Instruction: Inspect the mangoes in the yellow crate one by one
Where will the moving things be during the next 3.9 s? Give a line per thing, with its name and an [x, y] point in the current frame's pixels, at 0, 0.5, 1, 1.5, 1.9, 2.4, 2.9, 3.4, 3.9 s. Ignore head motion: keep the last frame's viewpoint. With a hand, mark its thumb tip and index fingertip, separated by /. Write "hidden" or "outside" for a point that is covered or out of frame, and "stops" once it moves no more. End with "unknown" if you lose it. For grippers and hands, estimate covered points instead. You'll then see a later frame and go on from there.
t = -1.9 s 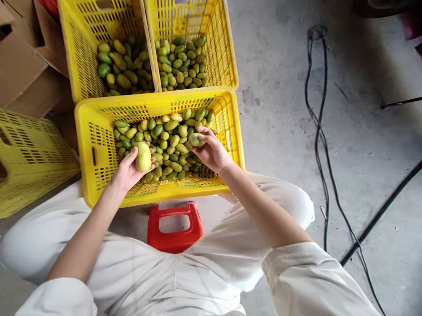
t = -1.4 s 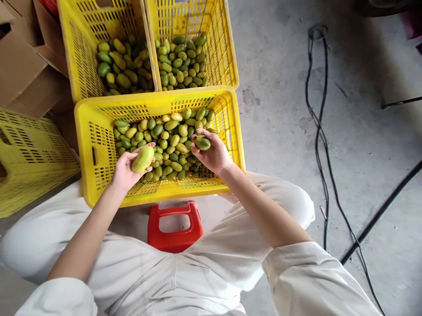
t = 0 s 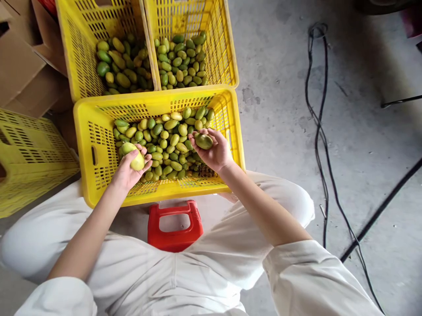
large yellow-green mango: [133, 156] [148, 150] [135, 151] [136, 159] [137, 155] [128, 160] [128, 160] [124, 157] [117, 157]
small green mango: [204, 141] [205, 142] [200, 141] [194, 148] [199, 146] [201, 151] hidden hidden hidden
left hand: [140, 147]/[137, 149] [142, 148]/[147, 144] [133, 145]/[134, 145] [141, 150]/[142, 150] [142, 146]/[141, 148] [123, 150]/[131, 149] [120, 150]/[126, 148] [116, 152]/[119, 147] [112, 145]/[114, 142]
right hand: [203, 126]/[204, 131] [203, 120]/[201, 136] [197, 127]/[197, 131] [191, 141]/[191, 136] [191, 136]/[197, 139] [198, 143]/[198, 141] unknown

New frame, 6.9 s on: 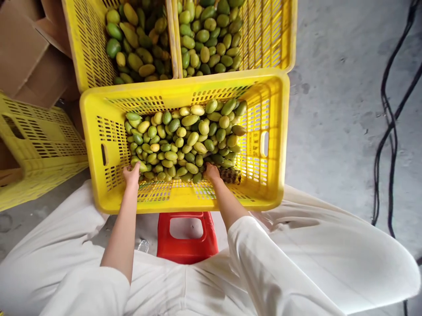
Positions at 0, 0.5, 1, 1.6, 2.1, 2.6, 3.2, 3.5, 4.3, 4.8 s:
large yellow-green mango: hidden [144, 182] [144, 179] [149, 193] [137, 186] [124, 180] [138, 184] [127, 187] [136, 184] [144, 194]
small green mango: hidden hidden [210, 172] [230, 176] [239, 181] [252, 176] [257, 169] [258, 178] [249, 172] [234, 177]
left hand: [140, 161]/[134, 164] [141, 180]/[141, 182] [142, 176]/[140, 180] [151, 202]/[135, 183] [126, 174]/[139, 173] [102, 163]/[125, 167] [118, 167]/[121, 171] [110, 166]/[128, 173] [121, 167]/[128, 172] [143, 175]/[147, 180]
right hand: [205, 172]/[203, 167] [205, 172]/[208, 169] [209, 173]/[212, 172] [234, 173]/[232, 162] [252, 181]/[251, 164] [262, 164]/[250, 157] [271, 160]/[262, 162] [268, 158]/[259, 156] [261, 156]/[243, 153] [243, 178]/[237, 162]

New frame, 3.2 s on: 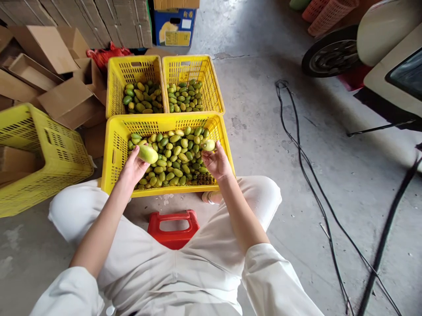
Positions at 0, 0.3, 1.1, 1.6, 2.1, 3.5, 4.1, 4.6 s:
large yellow-green mango: [148, 154] [140, 157] [145, 158] [150, 161] [151, 155] [138, 161] [145, 155] [148, 157]
small green mango: [208, 146] [211, 153] [207, 151] [199, 151] [204, 151] [197, 152] stops
left hand: [139, 142]/[141, 144] [133, 144]/[144, 145] [139, 145]/[141, 149] [152, 148]/[153, 153] [143, 147]/[143, 145] [136, 141]/[142, 150] [138, 146]/[148, 143] [142, 152]/[150, 147]
right hand: [211, 138]/[211, 144] [212, 140]/[209, 141] [209, 140]/[204, 143] [201, 147]/[200, 145] [205, 139]/[201, 145] [194, 152]/[196, 140] [197, 144]/[192, 145] [197, 147]/[194, 139]

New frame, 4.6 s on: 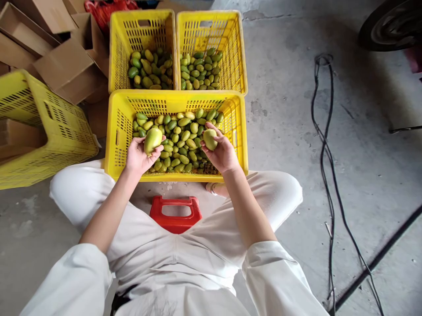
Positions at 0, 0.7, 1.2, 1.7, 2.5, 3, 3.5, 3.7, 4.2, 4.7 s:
large yellow-green mango: [153, 140] [143, 148] [154, 147] [146, 146] [151, 145] [153, 147] [151, 151] stops
small green mango: [210, 139] [220, 142] [210, 143] [214, 143] [209, 140] [206, 142] [205, 140] [205, 143] [198, 141] [205, 143]
left hand: [146, 134]/[156, 130] [136, 129]/[141, 138] [142, 127]/[150, 132] [147, 126]/[148, 134] [155, 132]/[152, 130] [154, 132]/[157, 136] [157, 132]/[154, 141] [157, 134]/[152, 140] [146, 134]/[151, 139] [153, 137]/[149, 139]
right hand: [210, 133]/[207, 123] [223, 123]/[214, 137] [209, 130]/[207, 133] [211, 127]/[210, 135] [211, 127]/[203, 132] [204, 126]/[204, 137] [200, 134]/[200, 131] [202, 126]/[195, 135] [201, 132]/[193, 126] [208, 130]/[208, 135]

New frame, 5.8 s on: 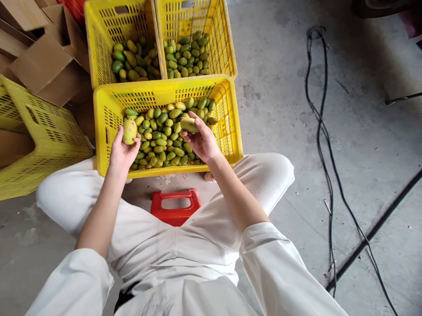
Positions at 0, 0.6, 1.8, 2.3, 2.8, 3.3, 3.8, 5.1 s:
large yellow-green mango: [129, 132] [123, 142] [154, 150] [160, 155] [160, 158] [158, 155] [155, 159] [153, 158]
small green mango: [190, 126] [192, 132] hidden [190, 150] [190, 150] [187, 147] [187, 150] [192, 154]
left hand: [123, 124]/[126, 125] [114, 133]/[125, 130] [156, 146]/[152, 147] [165, 154]/[158, 150] [165, 156]/[158, 152] [165, 152]/[155, 151] [151, 152]/[152, 154] [152, 153]/[153, 152]
right hand: [191, 115]/[188, 113] [194, 111]/[189, 123] unknown

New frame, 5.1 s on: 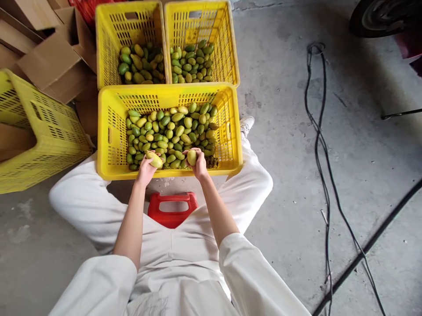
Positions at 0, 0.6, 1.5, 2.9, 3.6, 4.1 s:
large yellow-green mango: [154, 160] [151, 161] [151, 157] [152, 160] [145, 161] [149, 162]
left hand: [153, 155]/[154, 153] [149, 148]/[154, 153] [143, 151]/[147, 151] [148, 150]/[152, 150] [136, 149]/[142, 153] [143, 150]/[146, 151]
right hand: [196, 145]/[191, 151] [195, 145]/[192, 148] [187, 146]/[192, 150] [186, 148]/[191, 150] [192, 147]/[191, 147] [198, 143]/[191, 151]

